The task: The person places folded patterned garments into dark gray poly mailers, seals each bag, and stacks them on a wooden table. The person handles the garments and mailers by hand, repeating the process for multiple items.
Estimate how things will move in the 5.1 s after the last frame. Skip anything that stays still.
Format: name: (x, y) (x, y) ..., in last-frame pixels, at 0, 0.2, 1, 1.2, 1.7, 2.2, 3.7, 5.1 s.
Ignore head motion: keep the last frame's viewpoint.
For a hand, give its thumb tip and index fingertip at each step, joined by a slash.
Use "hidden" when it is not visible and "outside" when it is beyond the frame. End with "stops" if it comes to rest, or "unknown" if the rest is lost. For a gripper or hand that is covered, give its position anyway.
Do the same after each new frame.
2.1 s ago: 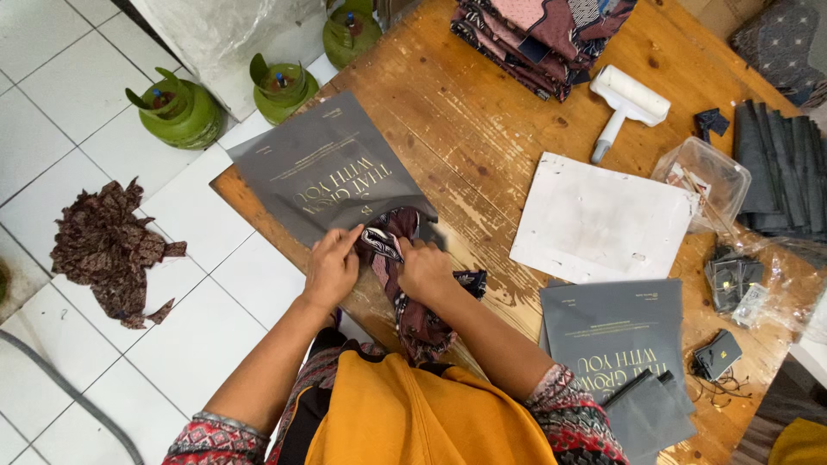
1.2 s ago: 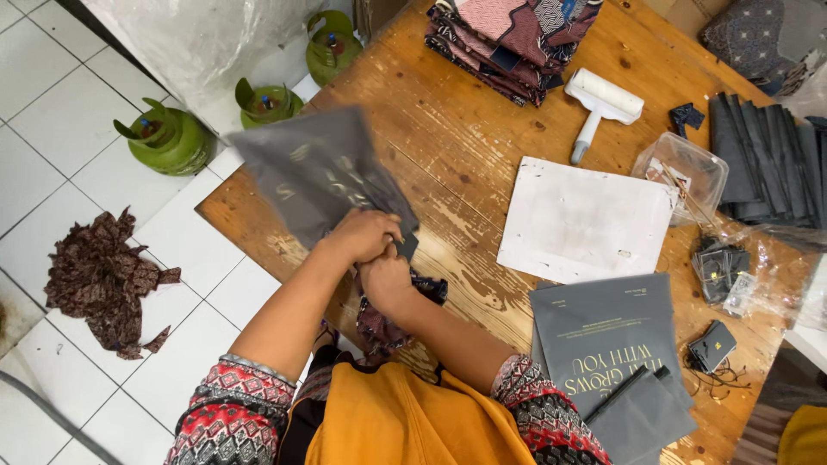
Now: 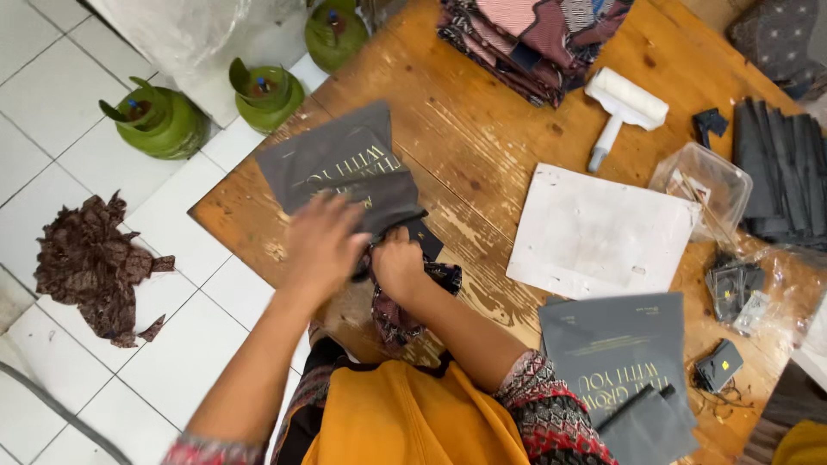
dark gray mailer with gold lettering: (341, 171) (329, 182) (387, 179) (391, 171) (393, 194) (403, 216) (552, 303) (494, 304)
folded maroon patterned shirt: (403, 294) (406, 296) (391, 281) (405, 263) (389, 276) (398, 294) (525, 282) (496, 292)
left hand: (364, 241)/(357, 211) (401, 237)/(396, 221) (355, 231)/(337, 210) (385, 270)/(354, 225) (352, 262)/(333, 241) (368, 314)/(337, 268) (399, 241)/(391, 235) (385, 280)/(377, 278)
right hand: (383, 264)/(390, 263) (380, 273)/(381, 259) (380, 249)/(381, 249) (398, 235)/(399, 238) (468, 253)/(472, 241) (453, 302)/(450, 299) (639, 273)/(632, 274) (623, 283)/(617, 285)

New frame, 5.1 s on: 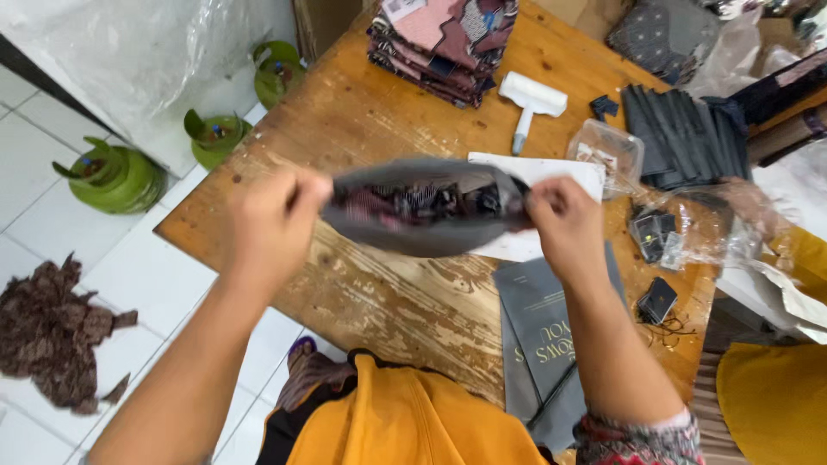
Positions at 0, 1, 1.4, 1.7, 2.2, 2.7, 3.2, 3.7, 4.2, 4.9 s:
dark gray mailer with gold lettering: (424, 213) (384, 253) (383, 241) (385, 232) (381, 226) (360, 236) (379, 252) (409, 244) (396, 256) (388, 245)
folded maroon patterned shirt: (424, 203) (382, 240) (379, 230) (383, 221) (383, 211) (363, 221) (378, 238) (384, 250) (391, 264) (385, 252)
left hand: (320, 185)/(315, 187) (388, 252)/(384, 220) (354, 336)/(347, 352) (344, 327)/(345, 339) (406, 337)/(406, 340) (414, 339)/(414, 352) (301, 335)/(304, 341) (326, 299)/(277, 271) (338, 297)/(325, 271) (340, 233)/(331, 217)
right hand: (533, 192)/(531, 197) (432, 241)/(441, 216) (432, 313)/(429, 304) (453, 323)/(453, 320) (445, 326)/(442, 326) (419, 334)/(419, 335) (463, 330)/(466, 333) (464, 268)/(450, 253) (416, 262)/(413, 227) (441, 233)/(462, 229)

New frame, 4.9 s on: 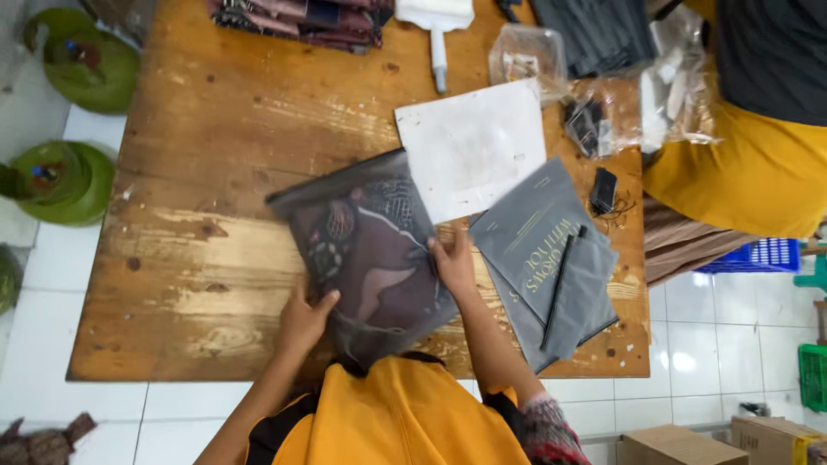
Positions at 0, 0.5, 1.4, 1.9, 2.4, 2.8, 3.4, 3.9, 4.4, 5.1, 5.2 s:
dark gray mailer with gold lettering: (368, 256) (377, 304) (351, 183) (373, 140) (398, 91) (555, 60) (556, 85) stops
folded maroon patterned shirt: (371, 265) (370, 302) (347, 184) (370, 140) (396, 91) (554, 55) (554, 84) stops
clear plastic container: (527, 59) (527, 59) (536, 55) outside outside stops
white folding board: (473, 146) (473, 146) (473, 146) (473, 146) (473, 146) (473, 146) (477, 181) (467, 170) (489, 145) stops
stack of folded patterned shirts: (300, 21) (300, 21) (300, 21) (300, 21) (300, 21) (300, 21) (300, 21) (300, 21) outside (332, 109) (337, 131)
folded maroon patterned shirt with white tag: hidden outside outside outside outside outside outside outside outside (325, 88) (333, 113)
left hand: (336, 290)/(313, 274) (326, 292)/(322, 268) (339, 174)/(285, 141) unknown
right hand: (431, 238)/(447, 222) (448, 269)/(432, 263) (572, 77)/(580, 72) outside (533, 51)/(516, 44) (639, 73)/(654, 45) (520, 132)/(532, 90) (512, 111)/(513, 91) (428, 33)/(410, 34) (452, 58)/(438, 57) (434, 114)/(425, 116)

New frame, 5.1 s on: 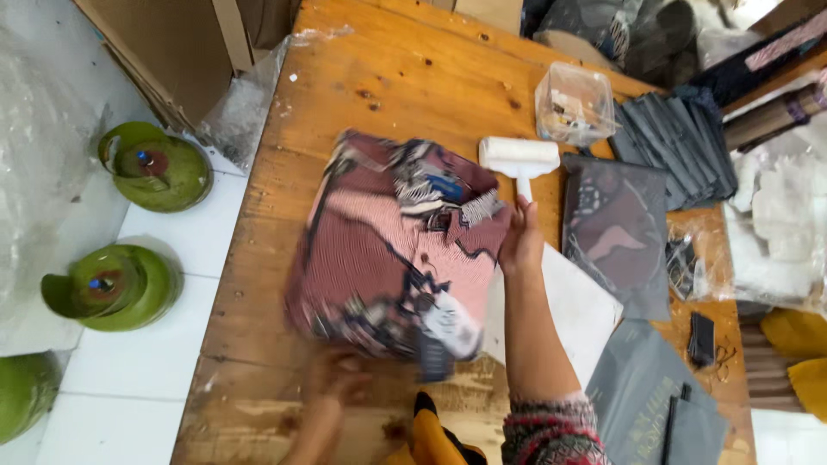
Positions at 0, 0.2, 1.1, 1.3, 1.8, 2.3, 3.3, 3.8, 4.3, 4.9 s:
stack of folded patterned shirts: (398, 252) (399, 266) (370, 205) (382, 198) (388, 236) (503, 395) stops
folded maroon patterned shirt with white tag: (398, 243) (400, 259) (371, 196) (386, 191) (404, 232) outside stops
dark gray mailer with gold lettering: hidden hidden hidden hidden hidden (706, 436) (727, 424) outside outside outside
folded dark gray mailer: (695, 433) (695, 433) (695, 433) (695, 433) (695, 433) (693, 443) (609, 340) (684, 388) (647, 391) (647, 391)
left hand: (342, 352)/(342, 338) (317, 358)/(331, 346) (215, 210)/(225, 201) (259, 225)/(272, 216) (268, 250)/(266, 250) (379, 392)/(373, 384) (669, 399)/(660, 375) outside/(825, 383) outside outside
right hand: (529, 205)/(510, 195) (502, 255)/(488, 247) (398, 364)/(381, 377) (508, 243)/(494, 245) (468, 262)/(448, 260) (684, 422)/(712, 427) (787, 445)/(783, 440) outside outside outside

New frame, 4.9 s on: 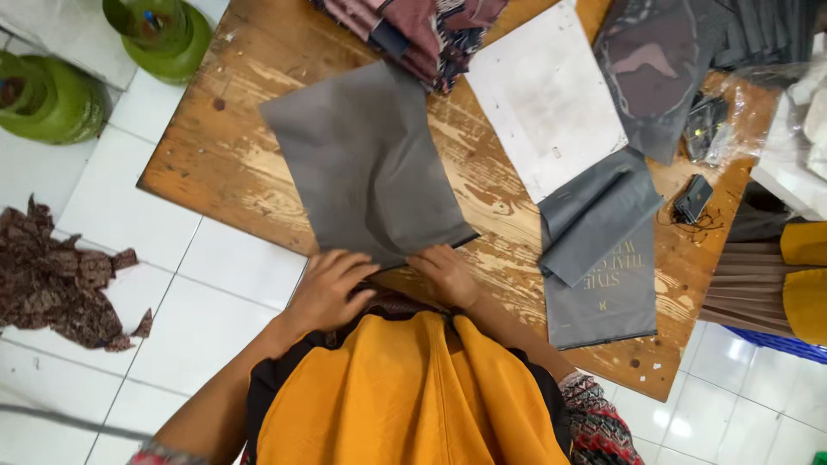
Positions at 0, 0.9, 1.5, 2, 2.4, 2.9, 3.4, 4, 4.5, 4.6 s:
dark gray mailer with gold lettering: (364, 168) (402, 200) (347, 210) (335, 227) (350, 240) (338, 237) (325, 192) (350, 200) (369, 197) (375, 195)
left hand: (367, 288)/(373, 266) (475, 301)/(450, 282) (355, 317)/(348, 314) (335, 255)/(331, 252) (347, 247)/(350, 245) (331, 247)/(335, 253) (292, 193)/(287, 197) (371, 223)/(367, 215) (287, 216)/(291, 204) (291, 212)/(303, 197)
right hand: (422, 265)/(410, 254) (459, 238)/(452, 236) (367, 251)/(371, 247) (344, 283)/(354, 279) (352, 291)/(360, 287) (363, 275)/(367, 269) (357, 266)/(367, 265) (382, 214)/(383, 206) (451, 162)/(446, 168) (460, 162)/(455, 167)

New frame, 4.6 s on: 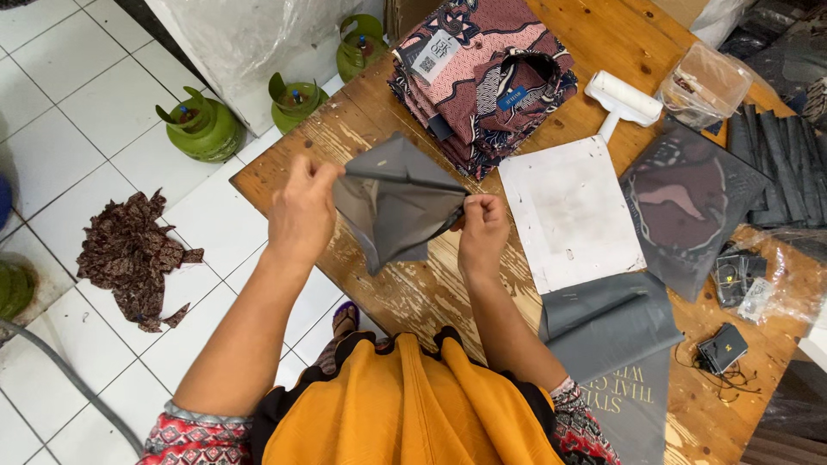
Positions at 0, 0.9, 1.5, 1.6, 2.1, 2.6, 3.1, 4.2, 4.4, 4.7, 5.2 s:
folded maroon patterned shirt with white tag: (486, 67) (486, 67) (481, 59) (475, 64) (471, 86) (470, 206) (473, 285) (514, 326) (514, 327) (513, 317) (462, 329)
dark gray mailer with gold lettering: (394, 203) (341, 238) (341, 217) (341, 217) (341, 217) (341, 217) (341, 217) (353, 257) (362, 266) (360, 263) (343, 238)
left hand: (329, 176)/(340, 167) (409, 270)/(417, 261) (416, 35)/(421, 37) (440, 62)/(444, 60) (437, 80)/(443, 61) (425, 234)/(418, 214) (463, 334)/(453, 287) (390, 317)/(394, 310) (404, 330)/(405, 322) (411, 327)/(411, 324) (391, 323)/(397, 300)
right hand: (466, 196)/(461, 200) (508, 140)/(519, 130) (549, 83)/(554, 83) (541, 91)/(548, 88) (530, 54)/(535, 40) (527, 188)/(528, 176) (481, 292)/(485, 271) (524, 323)/(522, 321) (522, 325)/(525, 320) (528, 323)/(526, 314) (484, 347)/(480, 322)

